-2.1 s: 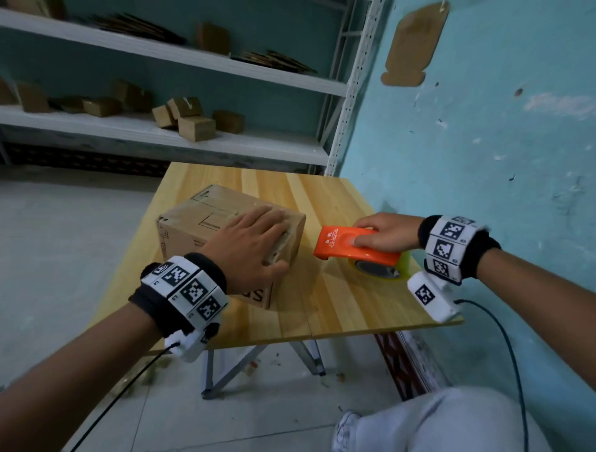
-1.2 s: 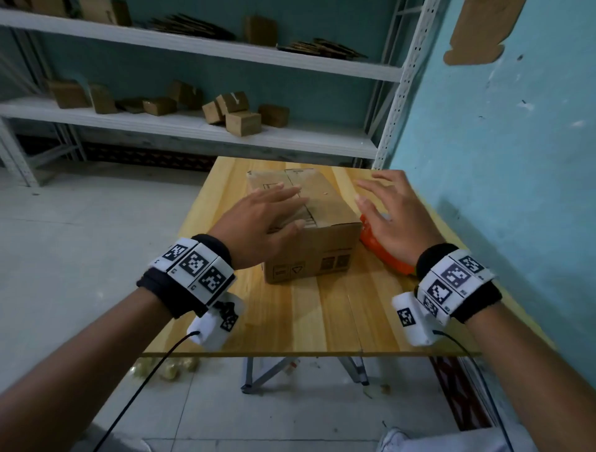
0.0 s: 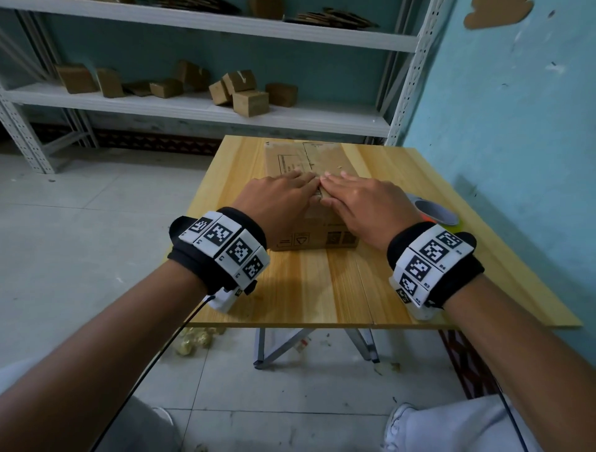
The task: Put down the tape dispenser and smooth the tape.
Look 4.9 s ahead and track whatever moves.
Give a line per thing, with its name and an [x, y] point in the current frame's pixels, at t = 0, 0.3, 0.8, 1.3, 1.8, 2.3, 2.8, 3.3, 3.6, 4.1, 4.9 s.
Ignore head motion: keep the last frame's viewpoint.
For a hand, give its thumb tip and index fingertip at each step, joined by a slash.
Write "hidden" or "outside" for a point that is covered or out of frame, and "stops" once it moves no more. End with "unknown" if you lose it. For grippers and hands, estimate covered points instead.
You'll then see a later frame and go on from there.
printed brown cardboard box: [312, 194] [311, 194] [310, 195] [308, 196] [310, 195] [310, 195] [312, 194] [312, 194] [311, 194] [313, 213] [314, 213]
left hand: [311, 208]/[324, 168] [318, 203]/[327, 166] [322, 200]/[327, 168] [318, 208]/[326, 169] [315, 215]/[326, 170] [315, 219]/[328, 170] [317, 199]/[325, 170] [316, 220]/[326, 171] [317, 207]/[328, 173] [309, 201]/[308, 192] [309, 197]/[300, 160]
right hand: [326, 197]/[320, 175] [325, 196]/[322, 171] [325, 201]/[323, 173] [324, 206]/[322, 176] [325, 209]/[323, 176] [326, 214]/[321, 176] [328, 202]/[323, 177] [323, 218]/[322, 178] [325, 211]/[322, 176] [321, 208]/[320, 198] [316, 198]/[326, 153]

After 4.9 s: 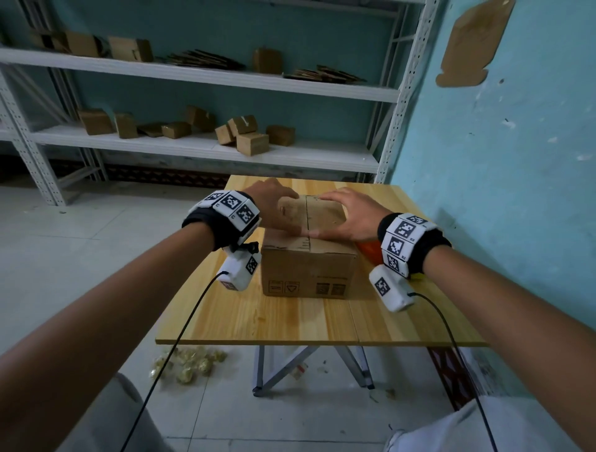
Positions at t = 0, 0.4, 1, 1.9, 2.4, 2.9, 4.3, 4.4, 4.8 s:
printed brown cardboard box: [308, 246] [308, 247] [308, 248] [308, 253] [308, 258] [308, 261] [308, 276] [308, 277] [314, 275]
left hand: [304, 233]/[297, 202] [303, 234]/[287, 193] [303, 229]/[293, 196] [302, 231]/[295, 201] [303, 234]/[293, 204] [303, 236]/[295, 205] [301, 218]/[297, 217] stops
right hand: [309, 235]/[318, 197] [312, 236]/[323, 199] [310, 229]/[323, 198] [310, 230]/[321, 201] [309, 231]/[320, 202] [306, 231]/[319, 205] [305, 222]/[318, 218] [305, 220]/[318, 218] [319, 207]/[318, 215]

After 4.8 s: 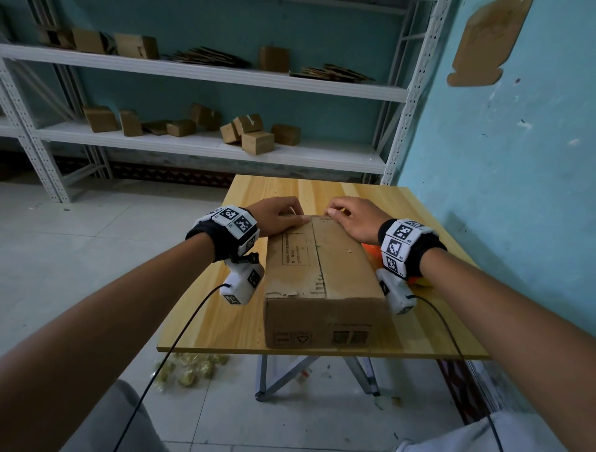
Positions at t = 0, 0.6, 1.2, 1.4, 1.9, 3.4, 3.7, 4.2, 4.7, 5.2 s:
printed brown cardboard box: [322, 281] [315, 253] [310, 255] stops
left hand: [307, 218]/[302, 220] [284, 221]/[282, 212] [301, 229]/[297, 221] [303, 227]/[304, 218] [303, 239]/[305, 218] [303, 251]/[303, 221] [303, 251]/[303, 219] [305, 252]/[304, 219] [304, 252]/[305, 219] [307, 263]/[306, 220]
right hand: [328, 210]/[327, 218] [357, 217]/[358, 212] [332, 234]/[339, 219] [328, 230]/[324, 224] [311, 244]/[319, 225] [310, 258]/[318, 223] [310, 259]/[318, 223] [309, 261]/[318, 223] [308, 263]/[318, 223] [309, 269]/[318, 222]

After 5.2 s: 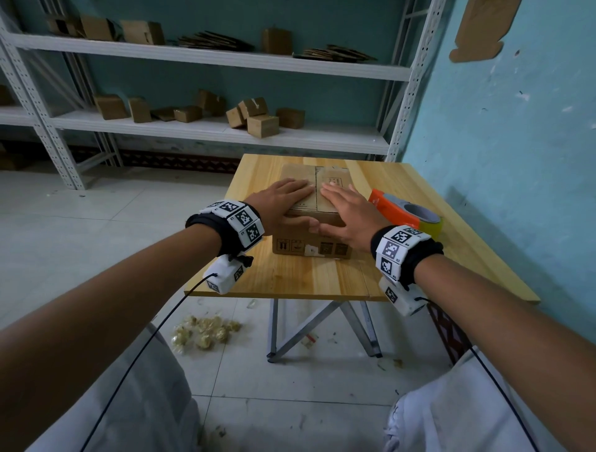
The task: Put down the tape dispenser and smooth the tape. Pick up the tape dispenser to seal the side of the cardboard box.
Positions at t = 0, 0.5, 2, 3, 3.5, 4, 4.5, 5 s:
printed brown cardboard box: [314, 212] [313, 212] [317, 210] [324, 228] stops
orange tape dispenser with tape roll: [405, 212] [405, 212] [402, 217] [356, 149] [323, 162] [331, 177] [338, 175] [345, 186]
left hand: [313, 219]/[311, 183] [313, 224]/[312, 183] [285, 221]/[299, 180] [291, 142]/[303, 173] [267, 145]/[273, 151] [275, 160]/[282, 170] [281, 160]/[275, 173] [287, 172]/[278, 188]
right hand: [315, 225]/[322, 185] [314, 230]/[322, 186] [389, 218]/[403, 216] [340, 94]/[358, 127] [311, 111]/[331, 145] [302, 114]/[326, 159] [304, 123]/[337, 160] [307, 140]/[347, 169]

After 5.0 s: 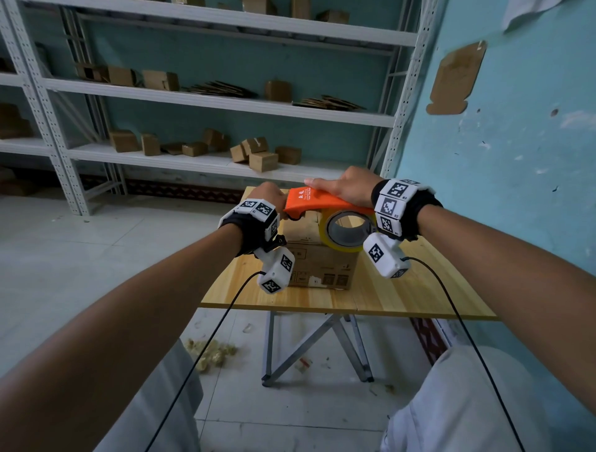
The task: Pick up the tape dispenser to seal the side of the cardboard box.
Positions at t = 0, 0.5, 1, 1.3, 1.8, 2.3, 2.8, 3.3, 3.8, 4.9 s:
orange tape dispenser with tape roll: [334, 214] [337, 218] [347, 216] [346, 219] [338, 226] [335, 227] [336, 226] [334, 223] [332, 225] [331, 229]
left hand: [288, 203]/[281, 216] [291, 203]/[282, 216] [275, 200]/[271, 219] [275, 204]/[269, 228] [270, 215]/[265, 234] [267, 224]/[265, 239] [267, 224]/[266, 239] [265, 225]/[263, 235] [264, 226]/[262, 237] [257, 229]/[257, 244]
right hand: [305, 179]/[337, 202] [307, 183]/[340, 206] [315, 183]/[351, 204] [311, 193]/[351, 206] [299, 209]/[337, 211] [296, 213]/[333, 213] [295, 215]/[332, 211] [295, 216]/[330, 209] [293, 218]/[328, 212] [292, 220]/[329, 215]

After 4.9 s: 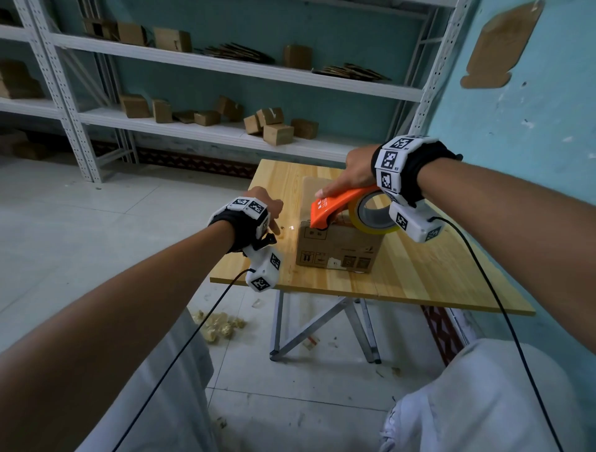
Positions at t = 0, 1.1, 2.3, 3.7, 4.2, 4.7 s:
orange tape dispenser with tape roll: [358, 208] [358, 207] [361, 208] [382, 209] [378, 211] [377, 211]
left hand: [275, 204]/[274, 219] [314, 189]/[311, 185] [319, 195]/[318, 189] [316, 193]/[318, 188] [315, 188]/[315, 185] [324, 215]/[325, 195]
right hand: [315, 195]/[355, 192] [314, 197]/[355, 192] [318, 194]/[357, 194] [341, 192]/[381, 195] [336, 197]/[376, 200] [333, 197]/[374, 199]

